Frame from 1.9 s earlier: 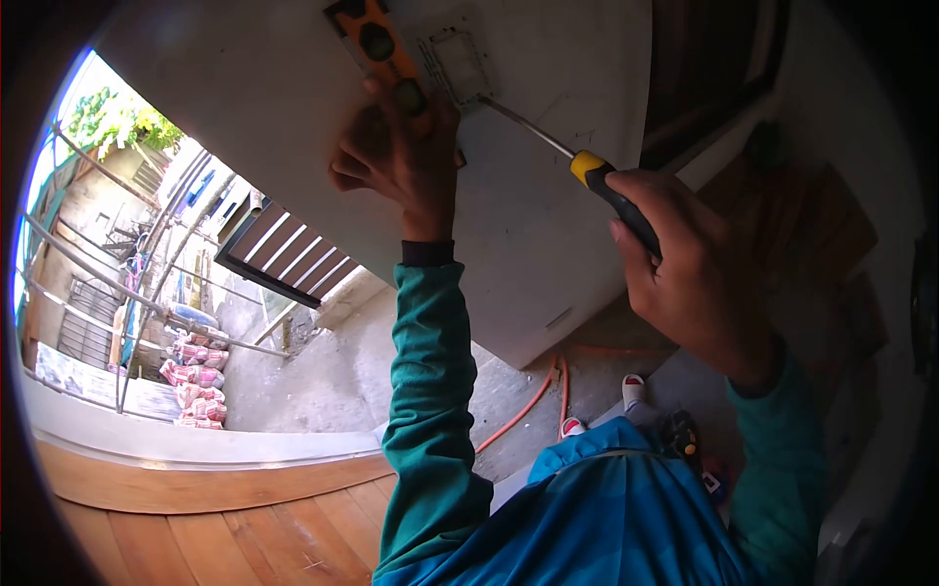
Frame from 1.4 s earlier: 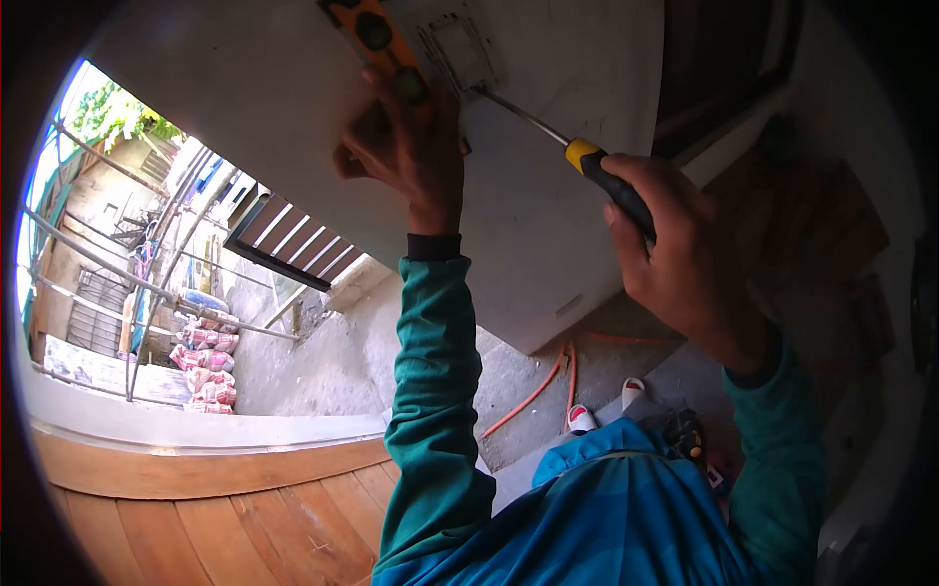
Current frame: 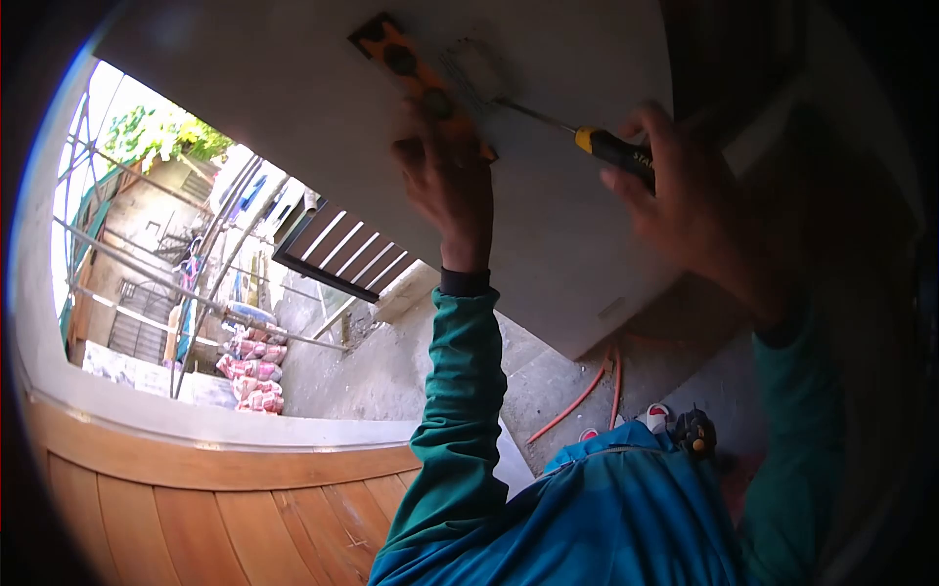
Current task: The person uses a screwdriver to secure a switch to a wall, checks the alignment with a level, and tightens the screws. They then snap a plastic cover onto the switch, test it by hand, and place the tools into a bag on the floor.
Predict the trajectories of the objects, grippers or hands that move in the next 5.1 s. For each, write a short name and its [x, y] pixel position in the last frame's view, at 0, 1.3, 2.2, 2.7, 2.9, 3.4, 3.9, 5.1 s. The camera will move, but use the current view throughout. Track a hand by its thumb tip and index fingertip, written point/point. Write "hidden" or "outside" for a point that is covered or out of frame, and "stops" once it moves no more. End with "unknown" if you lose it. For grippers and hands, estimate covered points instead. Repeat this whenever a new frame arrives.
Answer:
black and yellow screwdriver: [590, 141] [582, 142] [584, 143] [580, 137] [581, 143] [580, 136] [578, 138] [623, 460]
orange and black spirit level: [420, 85] [425, 83] [427, 82] [427, 81] [428, 83] [425, 78] [427, 70] [623, 447]
left hand: [467, 143]/[410, 99] [467, 137]/[411, 98] [472, 138]/[412, 101] [473, 139]/[411, 102] [472, 140]/[412, 102] [473, 135]/[410, 98] [475, 127]/[416, 94] [620, 472]/[619, 464]
right hand: [627, 170]/[632, 142] [610, 184]/[621, 155] [619, 183]/[618, 148] [619, 177]/[609, 142] [616, 187]/[608, 153] [601, 162]/[614, 142] [594, 160]/[608, 150] [730, 484]/[730, 484]

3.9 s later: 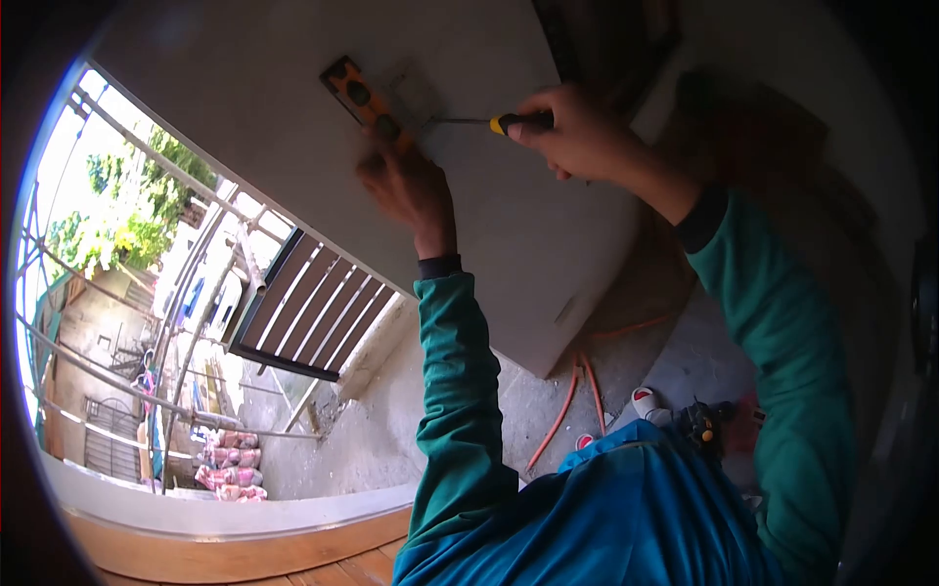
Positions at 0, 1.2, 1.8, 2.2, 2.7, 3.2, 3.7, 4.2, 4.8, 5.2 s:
black and yellow screwdriver: [500, 125] [627, 440] [587, 456] [580, 470] [587, 471] [593, 443] [562, 469] [536, 446] [565, 502] [551, 486]
orange and black spirit level: [371, 108] [622, 429] [583, 444] [574, 459] [581, 462] [585, 434] [549, 466] [524, 445] [554, 508] [536, 488]
white plastic switch cover: hidden [764, 404] [759, 410] [755, 414] [773, 401] [752, 307] [663, 231] [432, 111] [403, 114] [401, 106]
left hand: [413, 151]/[366, 127] [629, 451]/[625, 444] [591, 465]/[586, 458] [578, 471]/[572, 464] [586, 475]/[578, 470] [593, 457]/[581, 452] [568, 479]/[561, 483] [547, 457]/[541, 459] [573, 507]/[567, 511] [563, 492]/[559, 497]
right hand: [516, 134]/[524, 130] [738, 425]/[739, 425] [757, 423]/[758, 420] [755, 420]/[757, 413] [768, 413]/[774, 401] [766, 298]/[754, 293] [667, 207]/[663, 201] [448, 133]/[448, 124] [420, 136]/[435, 104] [403, 140]/[417, 96]

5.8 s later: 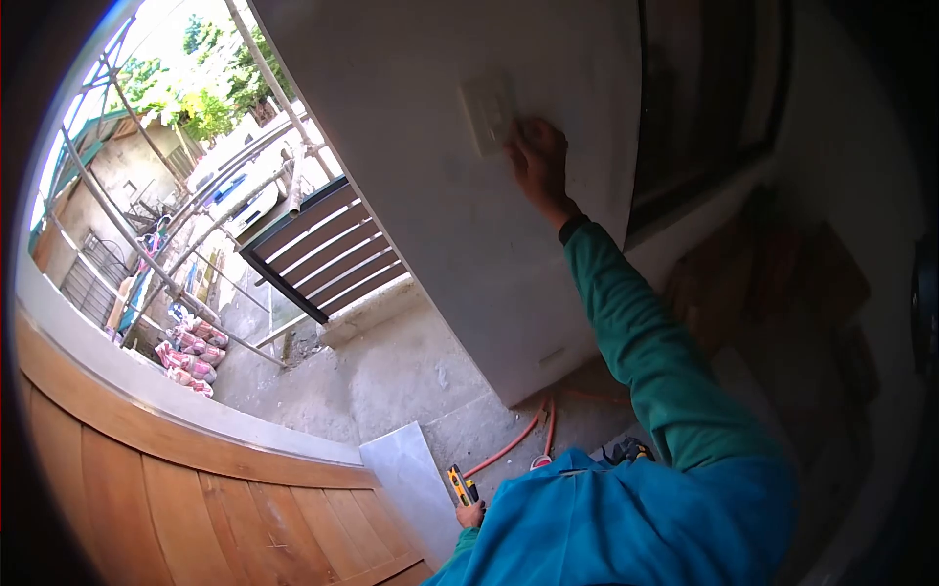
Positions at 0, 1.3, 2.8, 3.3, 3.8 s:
black and yellow screwdriver: [472, 492] [473, 476] [477, 484] [552, 439] hidden
orange and black spirit level: [459, 488] [460, 472] [466, 479] [567, 406] [682, 462]
white plastic switch cover: [490, 114] [493, 115] [499, 121] [524, 103] [524, 103]
left hand: [481, 501]/[474, 504] [482, 485]/[475, 489] [484, 496]/[480, 499] [565, 439]/[565, 425] [559, 218]/[548, 167]
right hand: [508, 148]/[513, 121] [493, 134]/[520, 129] [504, 176]/[530, 151] [570, 435]/[577, 425] [678, 455]/[685, 447]

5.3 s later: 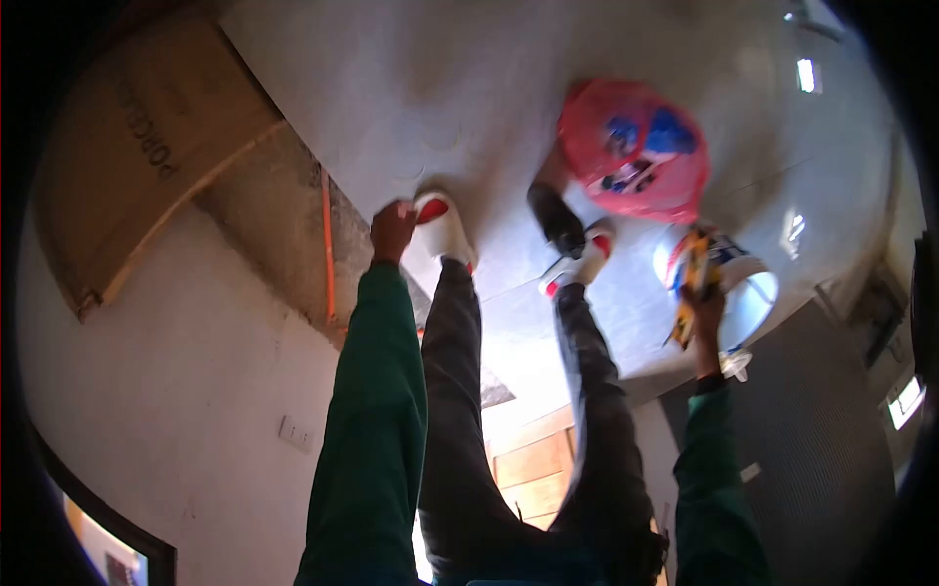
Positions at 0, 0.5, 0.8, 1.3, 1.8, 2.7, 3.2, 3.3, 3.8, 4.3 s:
black and yellow screwdriver: hidden [677, 237] [675, 235] [675, 225] [691, 222] [706, 244] [724, 235] [741, 247] [693, 197] [643, 155]
orange and black spirit level: [691, 286] [674, 219] [668, 218] [663, 212] [680, 213] [698, 238] [711, 234] [729, 241] [641, 173] [653, 154]
red plastic bag: [634, 151] [634, 151] [634, 151] [634, 151] [634, 151] [668, 156] [686, 158] [688, 159] [690, 167] [709, 172]
left hand: [415, 210]/[406, 203] [425, 175]/[420, 169] [446, 155]/[442, 153] [457, 141]/[452, 143] [465, 149]/[456, 149] [634, 151]/[637, 129] [683, 189]/[678, 173] [677, 174]/[673, 160] [642, 142]/[636, 131] [659, 152]/[652, 142]
right hand: [679, 288]/[698, 269] [666, 222]/[679, 223] [660, 221]/[671, 221] [654, 217]/[664, 213] [662, 215]/[676, 212] [683, 239]/[696, 229] [701, 234]/[705, 220] [720, 237]/[723, 228] [677, 162]/[665, 159] [664, 163]/[656, 161]

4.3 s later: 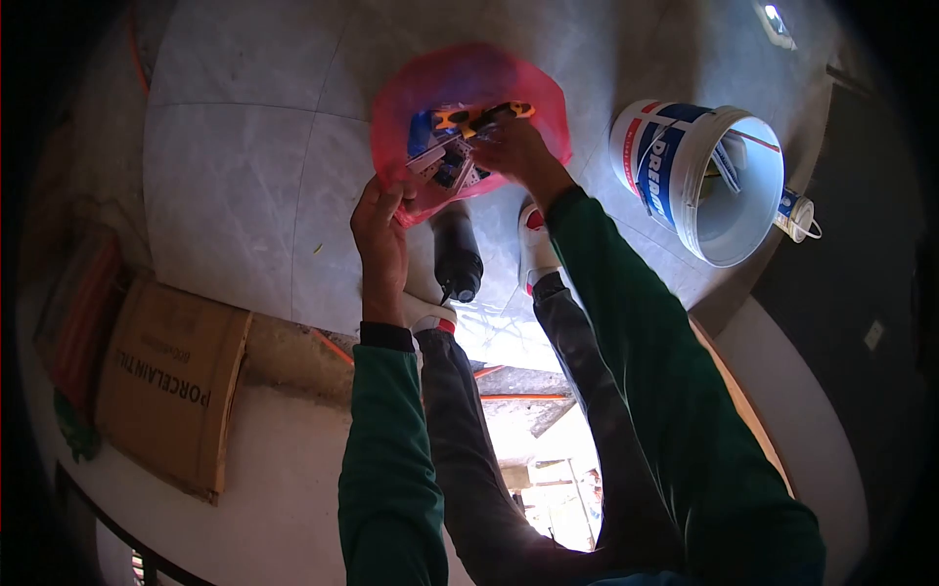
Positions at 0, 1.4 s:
black and yellow screwdriver: [467, 135] [742, 306]
orange and black spirit level: [481, 117] [658, 205]
red plastic bag: [467, 129] [639, 214]
left hand: [392, 184]/[398, 164] [420, 308]/[399, 268]
right hand: [494, 118]/[491, 121] [739, 330]/[767, 280]

